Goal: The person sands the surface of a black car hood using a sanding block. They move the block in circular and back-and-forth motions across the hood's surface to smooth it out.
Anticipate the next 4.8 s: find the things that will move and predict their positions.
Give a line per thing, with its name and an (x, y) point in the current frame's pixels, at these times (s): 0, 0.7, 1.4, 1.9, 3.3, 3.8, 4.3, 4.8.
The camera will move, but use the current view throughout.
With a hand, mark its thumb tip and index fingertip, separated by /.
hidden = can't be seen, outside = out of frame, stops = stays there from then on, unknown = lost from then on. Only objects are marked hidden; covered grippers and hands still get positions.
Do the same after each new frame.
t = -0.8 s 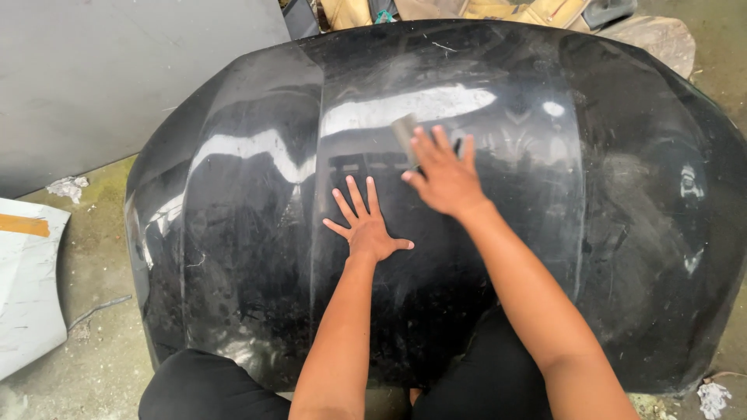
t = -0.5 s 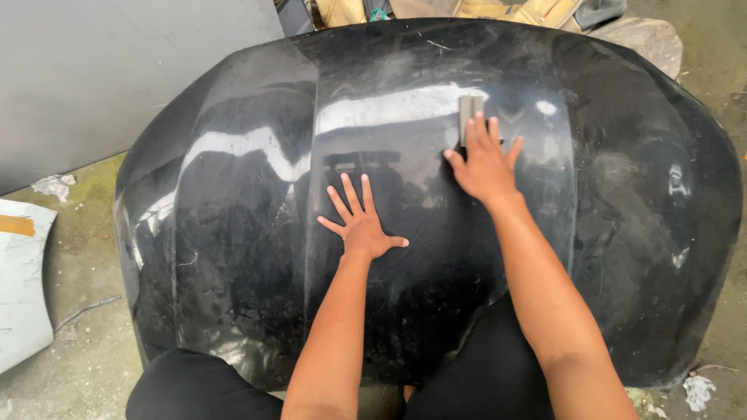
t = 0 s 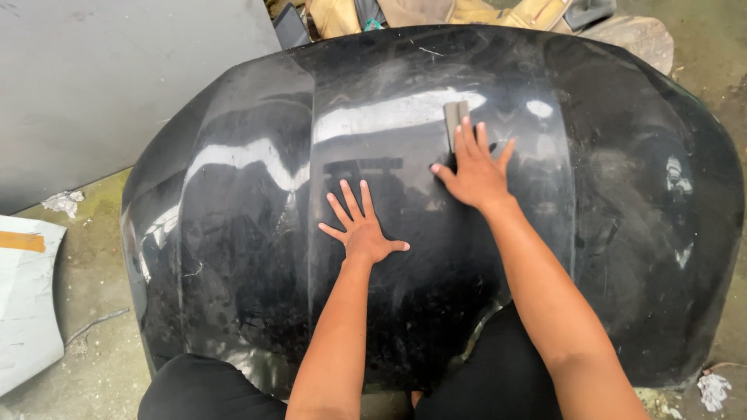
gray sanding block: (458, 126) (461, 119) (475, 105) (415, 129) (423, 144) (466, 119) (378, 157) (426, 137)
right hand: (434, 166)/(459, 130) (438, 144)/(462, 121) (451, 128)/(477, 108) (407, 163)/(420, 131) (434, 161)/(436, 144) (476, 127)/(479, 127) (394, 165)/(394, 160) (436, 152)/(439, 146)

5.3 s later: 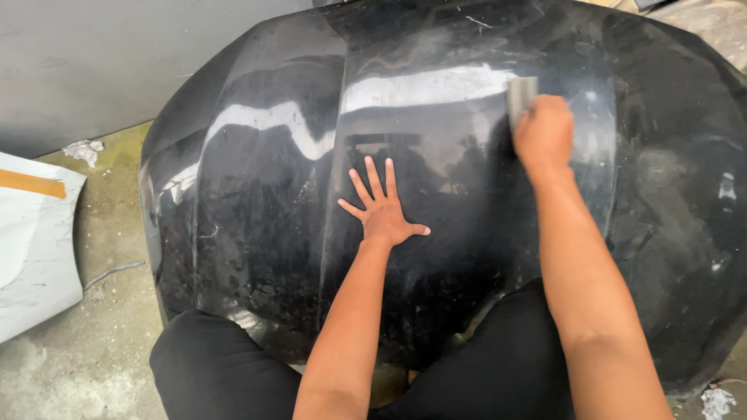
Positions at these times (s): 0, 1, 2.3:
gray sanding block: (522, 102) (554, 101) (415, 125)
right hand: (529, 115)/(535, 113) (560, 116)/(557, 97) (426, 146)/(419, 122)

